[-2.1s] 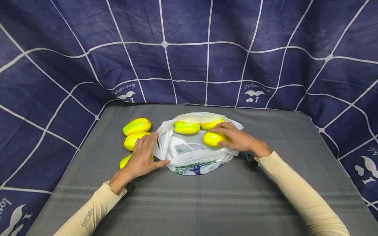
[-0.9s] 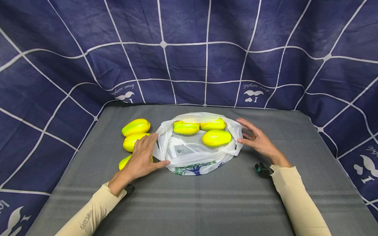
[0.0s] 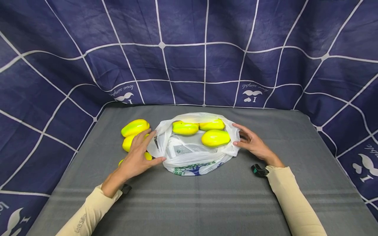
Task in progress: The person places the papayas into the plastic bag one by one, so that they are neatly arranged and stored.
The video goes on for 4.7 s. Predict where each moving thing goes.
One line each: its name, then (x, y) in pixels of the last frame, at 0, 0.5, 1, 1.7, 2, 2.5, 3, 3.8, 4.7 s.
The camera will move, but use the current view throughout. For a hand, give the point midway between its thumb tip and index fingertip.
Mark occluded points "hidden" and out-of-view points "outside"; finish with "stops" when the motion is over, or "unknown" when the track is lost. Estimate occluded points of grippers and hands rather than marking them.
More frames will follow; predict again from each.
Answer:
yellow papaya: (135, 161) (135, 161) (135, 161) (135, 163) (135, 163) (134, 163) (130, 159) (148, 143) (177, 138)
left hand: (156, 146) (136, 156) (130, 164) (133, 165) (134, 165) (132, 164) (128, 159) (147, 145) (178, 137)

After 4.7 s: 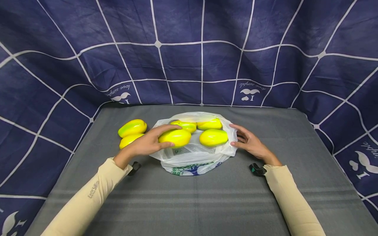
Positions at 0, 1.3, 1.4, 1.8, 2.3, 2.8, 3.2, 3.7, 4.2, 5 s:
yellow papaya: (175, 138) (183, 139) (184, 139) (186, 138) stops
left hand: (176, 137) (184, 138) (185, 138) (186, 138) (187, 137) (187, 136) (186, 135) (186, 134) (184, 134) (157, 122)

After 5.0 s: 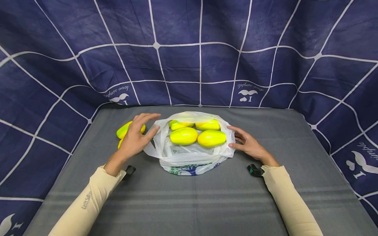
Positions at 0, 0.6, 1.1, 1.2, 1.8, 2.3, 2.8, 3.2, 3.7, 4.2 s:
yellow papaya: (123, 144) (123, 144) (123, 144) (123, 144) (132, 144) (132, 145) (131, 146) (132, 146) (129, 142) (129, 135)
left hand: (156, 123) (135, 132) (131, 140) (131, 140) (129, 143) (130, 144) (130, 145) (130, 145) (126, 141) (125, 134)

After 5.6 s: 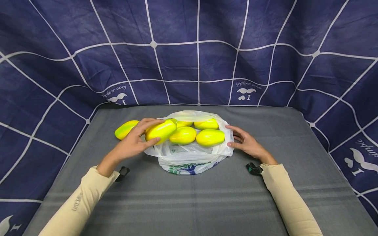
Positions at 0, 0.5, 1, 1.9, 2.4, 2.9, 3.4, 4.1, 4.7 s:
yellow papaya: (161, 132) (173, 138) (176, 143) (176, 153) stops
left hand: (159, 131) (171, 136) (175, 142) (175, 150) (174, 151) (173, 150) (171, 148) (139, 121) (125, 124)

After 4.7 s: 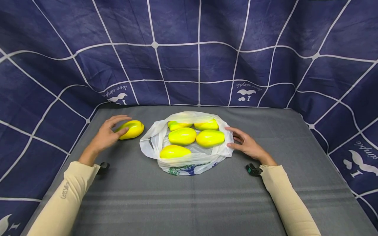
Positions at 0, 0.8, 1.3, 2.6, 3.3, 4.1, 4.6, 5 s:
yellow-green papaya: (131, 130) (131, 130) (131, 132) (132, 132) (136, 121) (160, 121) (181, 129) (198, 135)
left hand: (125, 124) (125, 129) (127, 128) (129, 127) (132, 117) (156, 117) (181, 127) (199, 135)

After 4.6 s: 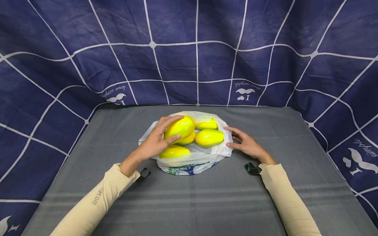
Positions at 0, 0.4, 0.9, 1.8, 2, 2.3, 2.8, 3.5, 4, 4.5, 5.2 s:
yellow-green papaya: (180, 129) (196, 135) (199, 139) (201, 141) (202, 144) (205, 148) (207, 153) (206, 153) (206, 153) (206, 153) hidden
left hand: (180, 127) (198, 134) (201, 141) (202, 143) (203, 146) (205, 150) (208, 154) stops

